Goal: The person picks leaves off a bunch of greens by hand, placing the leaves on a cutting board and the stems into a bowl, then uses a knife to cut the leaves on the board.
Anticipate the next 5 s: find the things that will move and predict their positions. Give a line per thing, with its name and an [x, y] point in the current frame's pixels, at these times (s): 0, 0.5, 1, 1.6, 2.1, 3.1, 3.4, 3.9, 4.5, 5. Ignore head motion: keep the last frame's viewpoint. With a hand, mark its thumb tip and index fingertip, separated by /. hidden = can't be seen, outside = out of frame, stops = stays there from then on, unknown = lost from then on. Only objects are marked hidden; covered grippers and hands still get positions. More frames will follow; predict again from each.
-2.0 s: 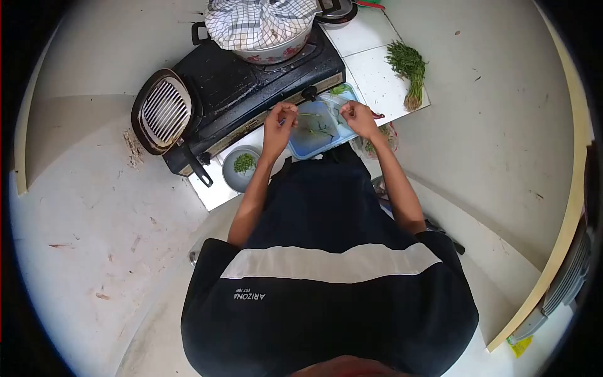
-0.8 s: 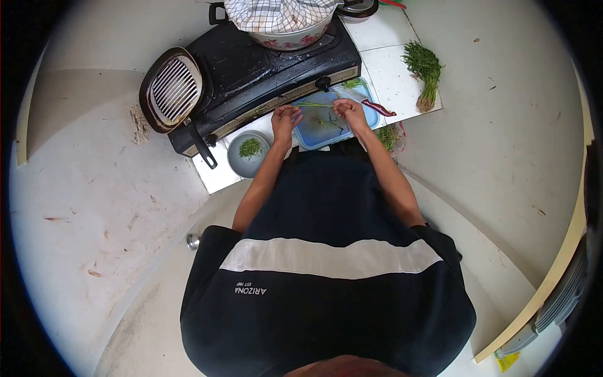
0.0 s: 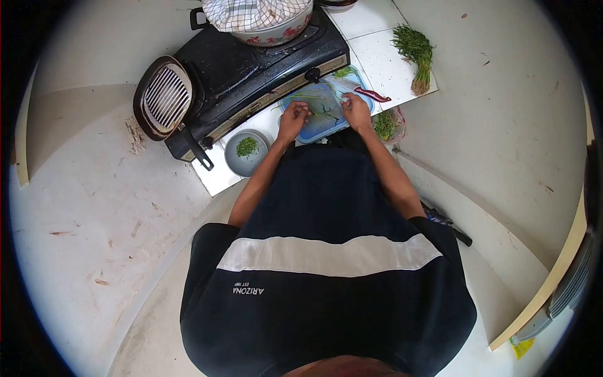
thin green herb stems: [304, 97] [304, 97] [304, 97] [334, 95] [332, 98] [320, 77] [319, 80] [315, 97] [313, 97] [322, 94]
left hand: [305, 108]/[305, 105] [309, 110]/[310, 108] [335, 110]/[339, 97] [337, 100]/[336, 97] [331, 97]/[329, 99] [317, 78]/[321, 77] [314, 84]/[318, 83] [302, 94]/[303, 92] [307, 88]/[309, 85] [318, 93]/[320, 91]
right hand: [344, 102]/[344, 97] [349, 109]/[352, 106] [362, 108]/[363, 107] [363, 87]/[359, 83] [338, 98]/[336, 95] [323, 76]/[325, 75] [321, 83]/[323, 82] [358, 84]/[354, 80] [341, 81]/[340, 78] [328, 91]/[328, 81]

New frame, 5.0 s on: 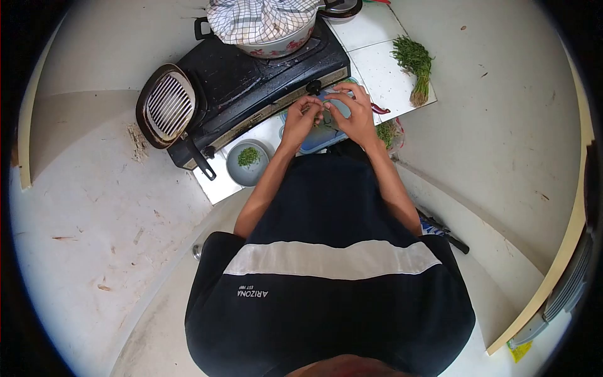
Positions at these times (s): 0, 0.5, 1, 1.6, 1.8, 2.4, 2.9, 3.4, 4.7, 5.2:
left hand: [319, 106]/[321, 105] [320, 109]/[321, 106] [321, 106]/[322, 105] [322, 111]/[323, 111] [323, 113]/[324, 112] [322, 116]/[324, 114] [312, 107]/[317, 108] [310, 105]/[313, 105] [322, 120]/[322, 117] [313, 119]/[313, 118]
right hand: [330, 105]/[329, 95] [330, 107]/[331, 100] [330, 109]/[334, 103] [331, 113]/[333, 107] [331, 114]/[333, 108] [332, 118]/[334, 111] [354, 84]/[352, 82] [358, 92]/[356, 90] [329, 124]/[331, 116] [352, 95]/[351, 93]

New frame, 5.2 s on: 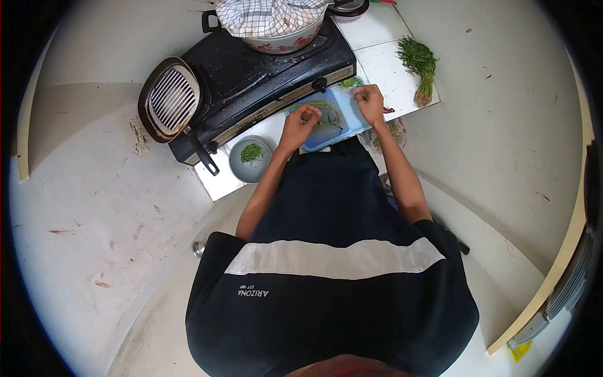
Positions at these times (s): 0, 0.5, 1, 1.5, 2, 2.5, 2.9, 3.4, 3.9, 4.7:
red-handled kitchen knife: [363, 101] [363, 101] [363, 101] [363, 101] [363, 101] [363, 101] [363, 101] [363, 101] [365, 100] [366, 115]
left hand: [319, 116]/[319, 115] [299, 106]/[301, 107] [301, 116]/[300, 111] [318, 127]/[320, 118] [318, 131]/[321, 122] [325, 131]/[327, 125] [312, 139]/[313, 135] [312, 121]/[312, 112] [318, 114]/[320, 108] [320, 122]/[321, 118]
right hand: [357, 93]/[357, 92] [345, 96]/[345, 90] [348, 118]/[346, 113] [334, 128]/[334, 122] [334, 131]/[334, 125] [344, 124]/[339, 114] [347, 121]/[341, 111] [364, 116]/[366, 105] [372, 110]/[372, 101] [375, 131]/[377, 124]

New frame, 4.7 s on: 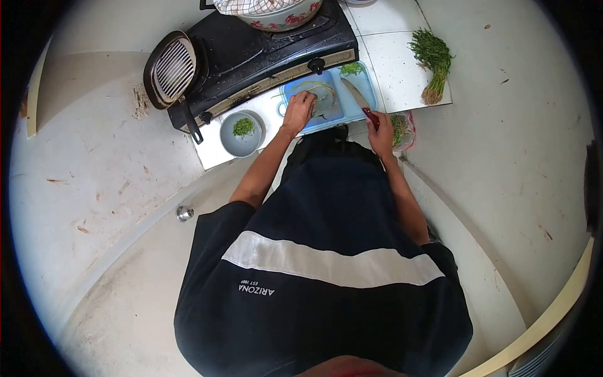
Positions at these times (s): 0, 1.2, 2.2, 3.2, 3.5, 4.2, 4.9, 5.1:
red-handled kitchen knife: [362, 103] [340, 111] [339, 112] [337, 110] stops
right hand: [370, 121]/[373, 113] [343, 125]/[349, 124] [342, 124]/[346, 124] [342, 124]/[346, 123] [341, 123]/[345, 122] [338, 117]/[345, 116] [338, 119]/[346, 119] [341, 124]/[349, 124]

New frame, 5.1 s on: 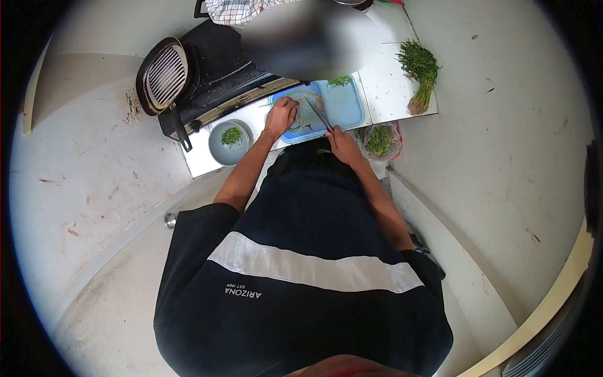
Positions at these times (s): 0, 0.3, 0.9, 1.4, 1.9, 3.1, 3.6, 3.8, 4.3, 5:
red-handled kitchen knife: [321, 118] [332, 120] [343, 121] [335, 125] [325, 125] [322, 120] [326, 122] [326, 123] [327, 122] [320, 121]
thin green herb stems: [297, 93] [296, 93] [302, 100] [311, 101] [307, 97] [299, 94] [294, 99] [287, 96] [298, 98] [298, 98]
left hand: [296, 108]/[298, 105] [294, 102]/[295, 97] [298, 103]/[301, 100] [310, 103]/[313, 99] [304, 100]/[304, 96] [296, 97]/[297, 92] [286, 102]/[290, 96] [280, 100]/[284, 95] [291, 102]/[293, 99] [295, 103]/[296, 95]
right hand: [327, 134]/[335, 134] [334, 136]/[340, 137] [341, 136]/[343, 143] [334, 140]/[339, 144] [327, 139]/[334, 140] [324, 134]/[330, 137] [329, 136]/[334, 140] [329, 138]/[334, 140] [330, 137]/[334, 141] [320, 132]/[327, 138]

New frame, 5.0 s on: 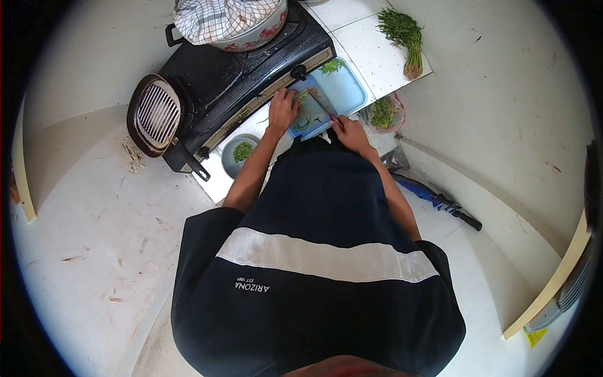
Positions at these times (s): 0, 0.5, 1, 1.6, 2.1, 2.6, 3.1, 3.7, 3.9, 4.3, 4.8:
red-handled kitchen knife: [327, 111] [326, 112] [326, 113] [320, 113] [321, 114] [319, 113] [317, 110] [314, 110] [317, 113] [317, 112] [326, 110]
right hand: [331, 122]/[339, 126] [331, 123]/[338, 124] [332, 124]/[339, 126] [324, 124]/[331, 123] [325, 123]/[334, 124] [323, 123]/[332, 120] [319, 121]/[329, 121] [320, 120]/[327, 119] [322, 123]/[330, 123] [319, 123]/[331, 124] [331, 124]/[341, 125]

